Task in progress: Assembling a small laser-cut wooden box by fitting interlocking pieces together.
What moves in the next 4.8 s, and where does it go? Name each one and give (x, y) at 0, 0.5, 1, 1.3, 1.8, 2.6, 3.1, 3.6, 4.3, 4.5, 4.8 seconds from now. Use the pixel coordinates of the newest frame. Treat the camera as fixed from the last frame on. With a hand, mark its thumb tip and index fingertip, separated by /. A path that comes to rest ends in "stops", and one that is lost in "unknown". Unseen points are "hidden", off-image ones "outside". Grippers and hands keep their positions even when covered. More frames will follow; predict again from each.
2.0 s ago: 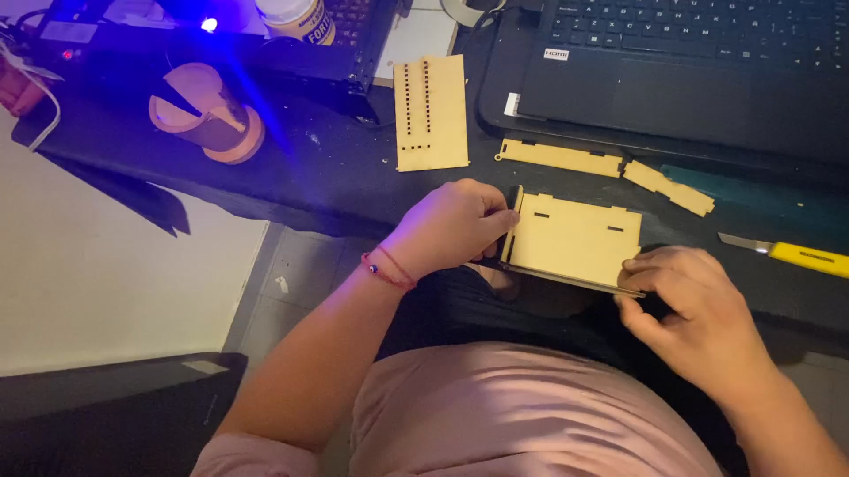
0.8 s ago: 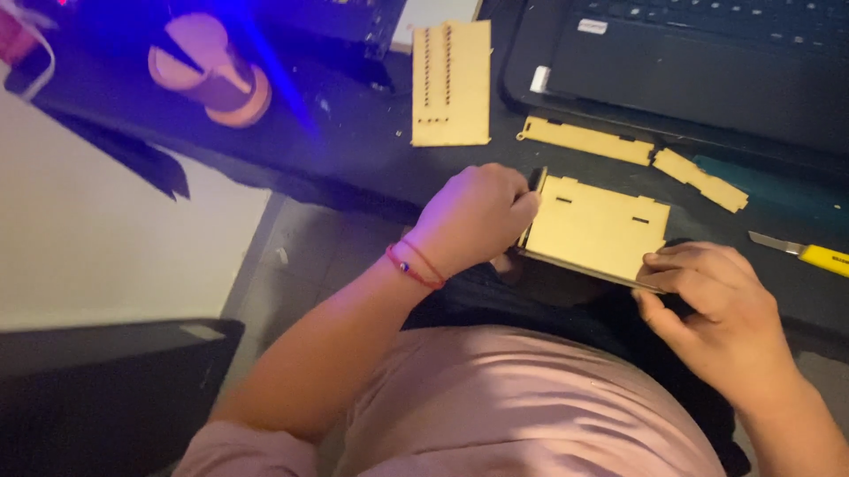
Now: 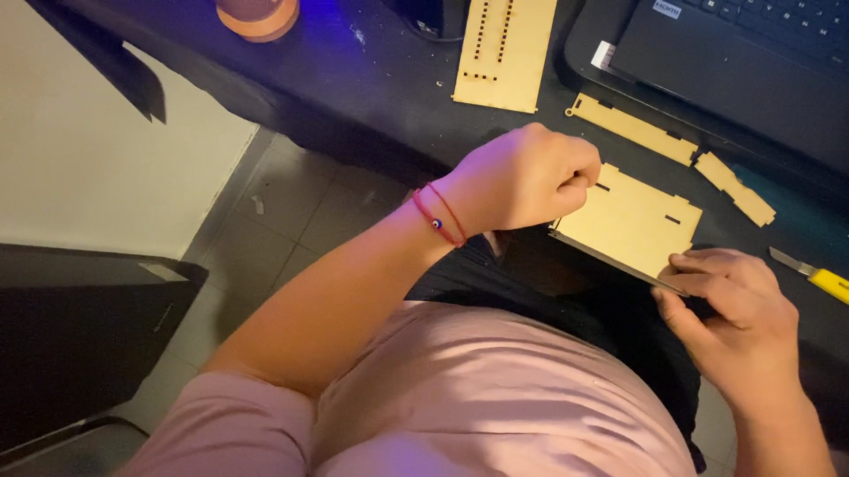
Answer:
short wooden side panel: hidden hidden (575, 189) (578, 191) (576, 190) (580, 188) (581, 185) (582, 182) (588, 177) stops
left hand: (570, 181)/(569, 193) (568, 180)/(564, 195) (571, 181)/(599, 152) (575, 181)/(602, 153) (575, 175)/(596, 152) (600, 185)/(596, 189) (595, 182)/(591, 184) (574, 187)/(598, 176) (581, 167)/(593, 177) (577, 179)/(595, 177) (578, 188)/(604, 178)
right hand: (659, 287)/(666, 288) (659, 286)/(671, 289) (662, 290)/(669, 290) (661, 291)/(669, 289) (661, 291)/(669, 288) (658, 294)/(666, 284) (663, 296)/(662, 286) (681, 333)/(656, 279) (644, 311)/(635, 293) (648, 306)/(639, 289) (653, 305)/(642, 286)

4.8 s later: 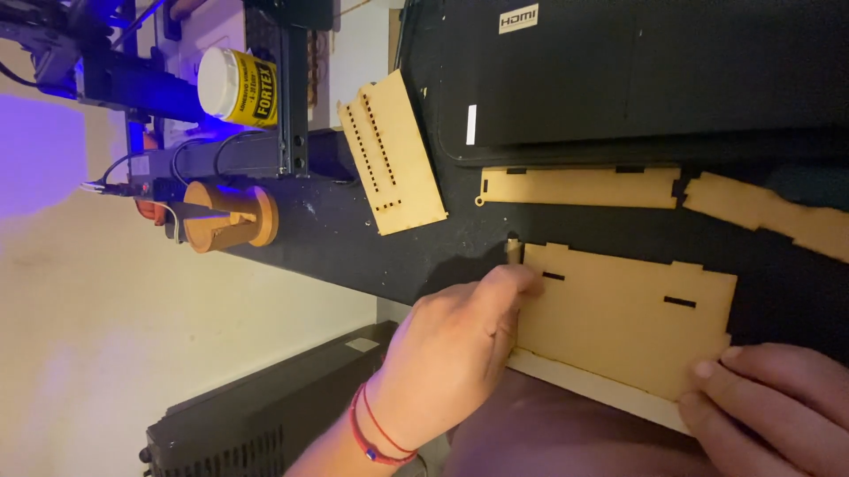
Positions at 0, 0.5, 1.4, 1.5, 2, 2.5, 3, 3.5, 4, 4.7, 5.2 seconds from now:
slotted wooden box base with long wall: (618, 329) (620, 328) (628, 335) (630, 335) (629, 336) (629, 335) (622, 332) (616, 328) (627, 324) (621, 365) outside
short wooden side panel: (511, 294) (515, 295) (522, 301) (524, 301) (533, 305) (535, 304) (524, 299) (523, 294) (527, 296) (507, 348) (501, 454)
left hand: (498, 312)/(531, 284) (522, 305)/(525, 314) (518, 299)/(512, 313) (512, 289)/(513, 327) (529, 288)/(500, 338) (528, 294)/(514, 327) (508, 335)/(538, 324) (521, 341)/(539, 331) (531, 355)/(538, 235) (518, 380)/(513, 297) outside/(496, 381)
right hand: (701, 425)/(681, 389) (696, 444)/(687, 392) (677, 464)/(690, 404) (704, 435)/(690, 417) (701, 438)/(680, 415) (725, 404)/(694, 417) (678, 475)/(691, 405) (652, 453)/(683, 417) (690, 417)/(693, 342) (663, 419)/(733, 333) unknown

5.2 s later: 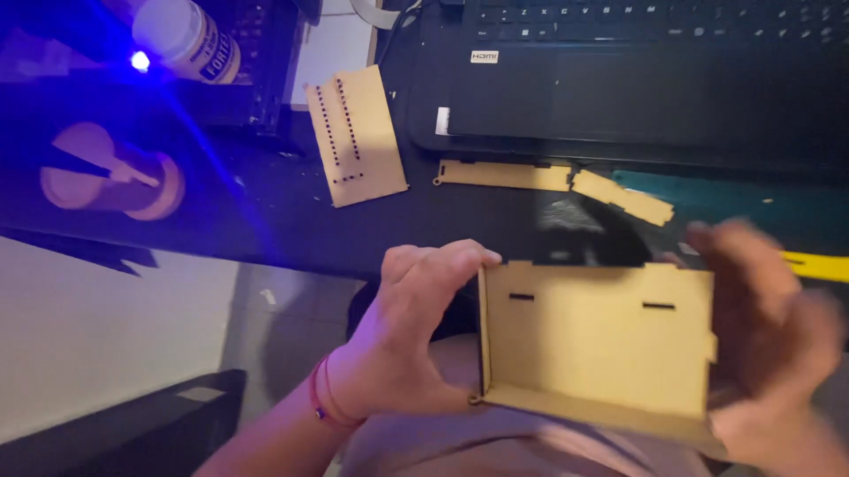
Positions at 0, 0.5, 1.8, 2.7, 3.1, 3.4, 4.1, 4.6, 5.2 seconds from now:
slotted wooden box base with long wall: (597, 346) (681, 399) (632, 442) (624, 319) (579, 334) (576, 459) outside outside outside
short wooden side panel: (486, 330) (516, 384) (510, 376) (519, 344) (451, 305) (485, 438) outside outside outside
left hand: (507, 390)/(488, 266) (541, 465)/(501, 294) (505, 380)/(553, 357) (531, 329)/(525, 301) (478, 308)/(481, 285) (520, 425)/(480, 458) outside/(486, 467) outside/(501, 465) outside
right hand: (676, 405)/(809, 306) outside/(754, 454) outside/(701, 402) (673, 333)/(589, 253) (738, 413)/(771, 384) (600, 457)/(577, 339) outside/(556, 423) outside/(560, 431) outside/(607, 423)

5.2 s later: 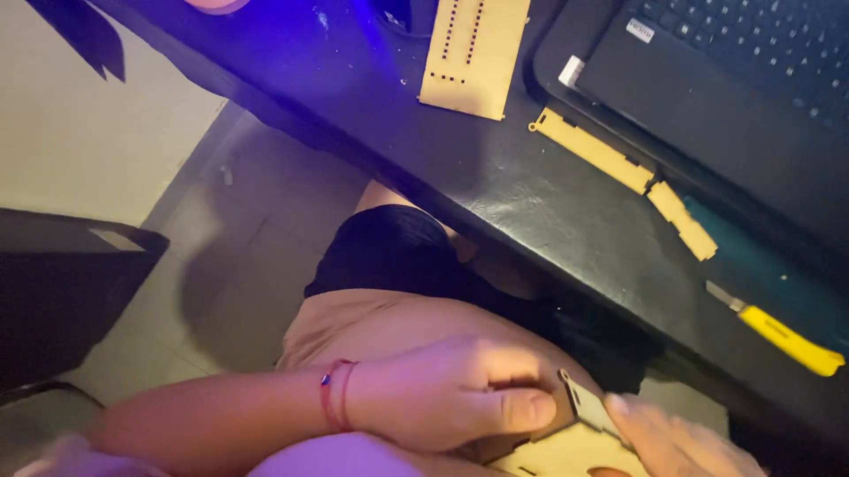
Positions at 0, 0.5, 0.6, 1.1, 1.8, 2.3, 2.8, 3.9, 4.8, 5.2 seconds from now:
slotted wooden box base with long wall: (573, 448) (585, 445) (596, 442) (626, 458) (645, 467) (708, 343) (727, 327) (693, 317) (671, 311) (668, 303)
short wooden side panel: (531, 427) (557, 430) (566, 436) (596, 448) (631, 458) (687, 314) (665, 294) (644, 259) hidden hidden
left hand: (551, 408)/(557, 421) (585, 404)/(585, 418) (591, 402)/(592, 409) (602, 429)/(582, 430) (616, 414)/(615, 425) (665, 332)/(683, 350) (666, 327)/(644, 346) (700, 268)/(718, 250) (688, 254)/(692, 248) (675, 244)/(685, 243)
right hand: (619, 461)/(622, 393) (577, 471)/(600, 359) (564, 467)/(603, 356) (630, 462)/(623, 386) (682, 468)/(639, 399) (633, 323)/(761, 266) (636, 307)/(739, 250) (649, 358)/(774, 294) (632, 344)/(741, 287) (632, 340)/(737, 280)

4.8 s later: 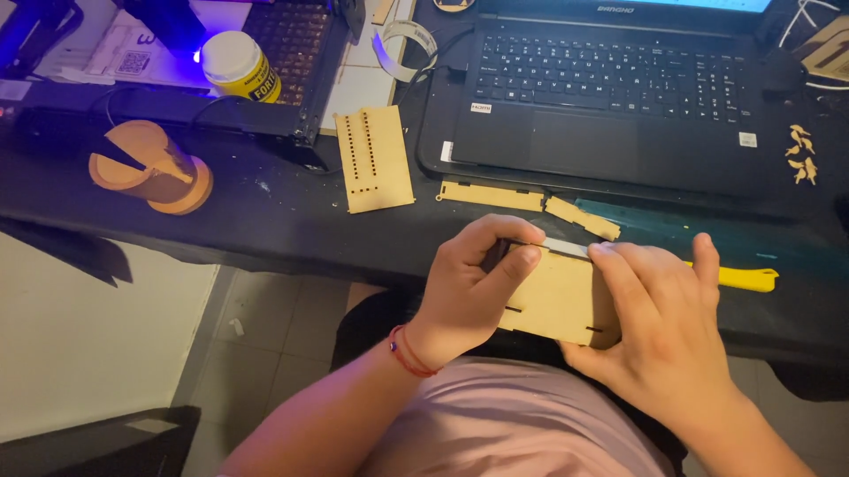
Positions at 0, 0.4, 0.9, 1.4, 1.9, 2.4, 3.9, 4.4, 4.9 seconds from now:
slotted wooden box base with long wall: (560, 293) (560, 287) (577, 260) (565, 266) (546, 281) (538, 284) (528, 288) (523, 295) (533, 277)
short wooden side panel: hidden hidden (518, 242) (508, 246) hidden hidden (458, 266) (463, 272) (474, 264)
left hand: (534, 250)/(540, 245) (530, 245)/(540, 242) (512, 273)/(537, 265) (500, 262)/(520, 277) (512, 253)/(526, 242) (509, 244)/(518, 244) (482, 264)/(465, 245) (488, 262)/(478, 254) (499, 267)/(467, 166)
right hand: (566, 330)/(598, 255) (567, 327)/(598, 251) (585, 309)/(631, 225) (572, 317)/(625, 233) (558, 322)/(593, 242) (558, 329)/(581, 244) (537, 323)/(576, 245) (536, 336)/(576, 253) (521, 327)/(584, 248)

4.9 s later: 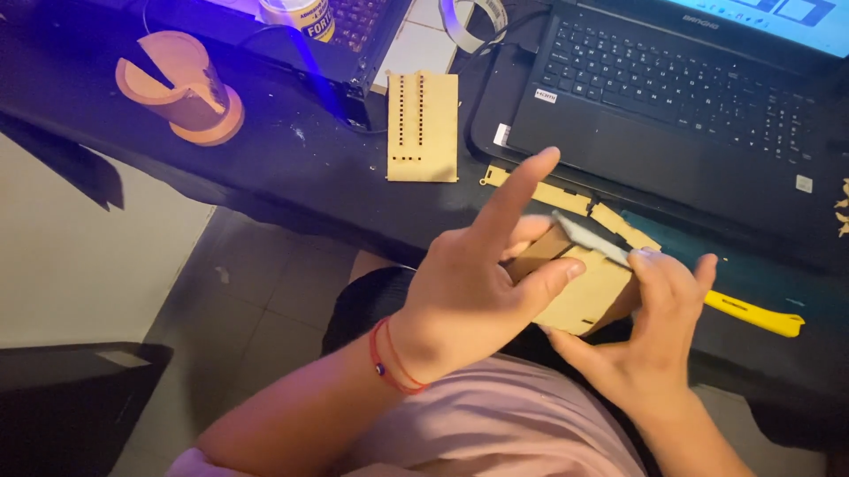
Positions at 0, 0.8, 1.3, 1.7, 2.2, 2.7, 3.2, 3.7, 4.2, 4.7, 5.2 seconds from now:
slotted wooden box base with long wall: (588, 282) (532, 406) (524, 428) (523, 433) (523, 434) (526, 433) (527, 430) (527, 429) (529, 425) (531, 436) (546, 448)
short wooden side panel: (539, 258) (537, 340) (526, 360) (525, 366) (525, 366) (522, 362) (523, 360) (522, 359) (524, 356) (525, 357) (537, 383)
left hand: (567, 266)/(552, 153) (550, 355)/(566, 349) (538, 373)/(540, 366) (537, 377)/(532, 373) (533, 378)/(532, 377) (527, 375)/(525, 374) (530, 373)/(530, 370) (530, 372)/(531, 366) (529, 367)/(530, 368) (531, 363)/(543, 358) (541, 384)/(538, 397)
right hand: (551, 329)/(639, 262) (577, 383)/(584, 332) (562, 401)/(568, 351) (563, 402)/(568, 353) (555, 409)/(572, 373) (551, 406)/(563, 428) (553, 403)/(562, 427) (553, 402)/(560, 422) (553, 398)/(569, 415) (547, 403)/(558, 366) (555, 438)/(566, 391)

